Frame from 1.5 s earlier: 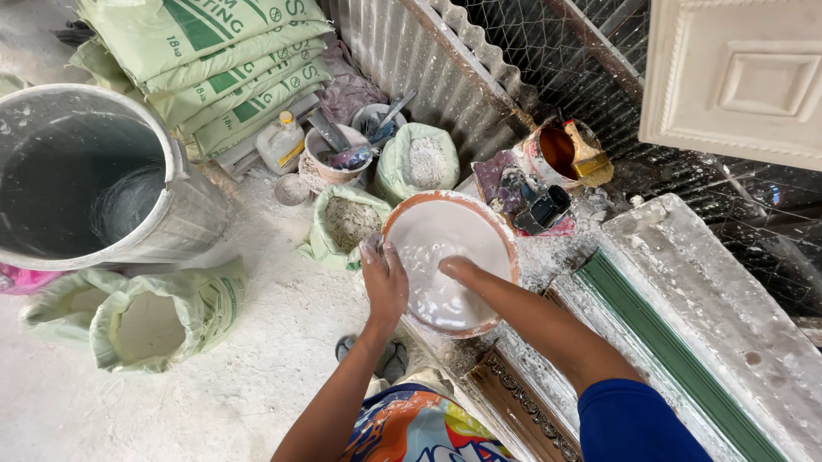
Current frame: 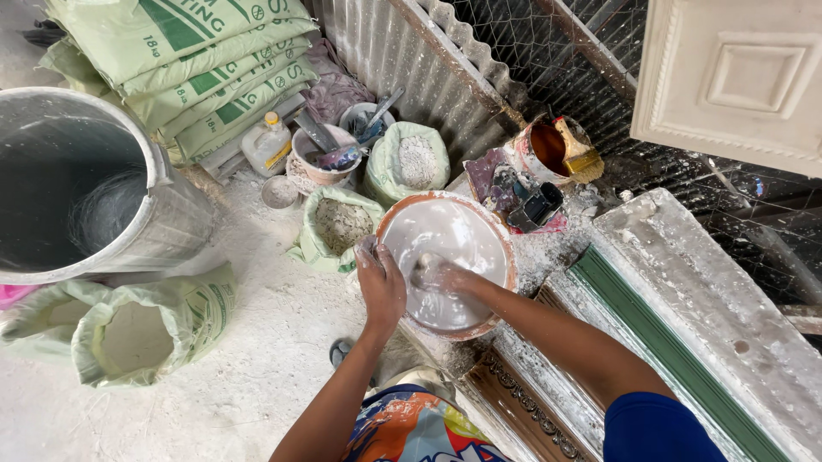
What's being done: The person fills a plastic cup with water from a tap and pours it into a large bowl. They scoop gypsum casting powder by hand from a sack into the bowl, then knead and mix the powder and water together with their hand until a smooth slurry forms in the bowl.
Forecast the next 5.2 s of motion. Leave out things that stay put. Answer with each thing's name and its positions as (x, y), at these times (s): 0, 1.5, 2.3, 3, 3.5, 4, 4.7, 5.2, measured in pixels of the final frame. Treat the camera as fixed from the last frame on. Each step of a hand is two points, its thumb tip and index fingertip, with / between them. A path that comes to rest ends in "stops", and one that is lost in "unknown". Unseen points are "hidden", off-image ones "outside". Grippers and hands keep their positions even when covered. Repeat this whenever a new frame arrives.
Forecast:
right hand: (410, 285)/(408, 280) (424, 275)/(419, 267) (463, 269)/(459, 259) (429, 278)/(421, 269) (435, 270)/(436, 260) (407, 280)/(411, 268) (424, 282)/(424, 275) (409, 284)/(411, 280)

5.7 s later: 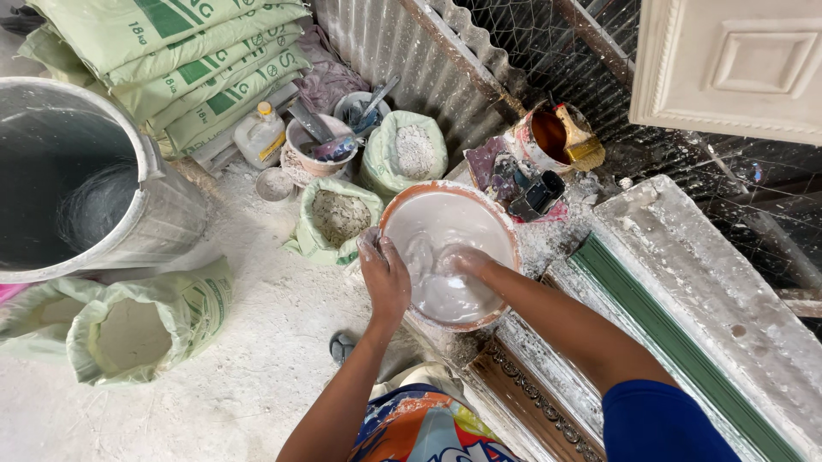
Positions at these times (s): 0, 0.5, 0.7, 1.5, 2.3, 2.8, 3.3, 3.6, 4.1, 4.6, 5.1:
right hand: (431, 267)/(432, 266) (424, 271)/(427, 274) (424, 274)/(421, 280) (437, 263)/(428, 270) (419, 272)/(424, 277) (440, 267)/(436, 270) (419, 268)/(414, 263) (431, 278)/(423, 274) (450, 260)/(446, 256) (433, 278)/(425, 278) (428, 259)/(417, 263)

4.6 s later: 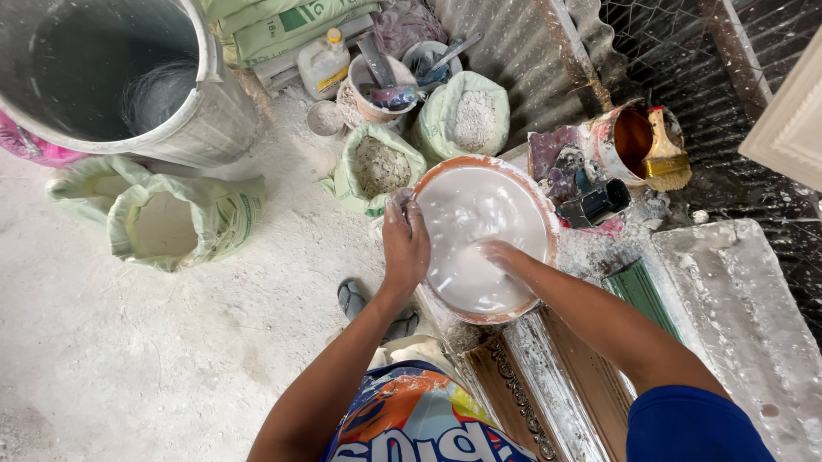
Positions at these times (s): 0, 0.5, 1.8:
right hand: (458, 256)/(451, 252) (460, 235)/(447, 235) (438, 219)/(417, 215)

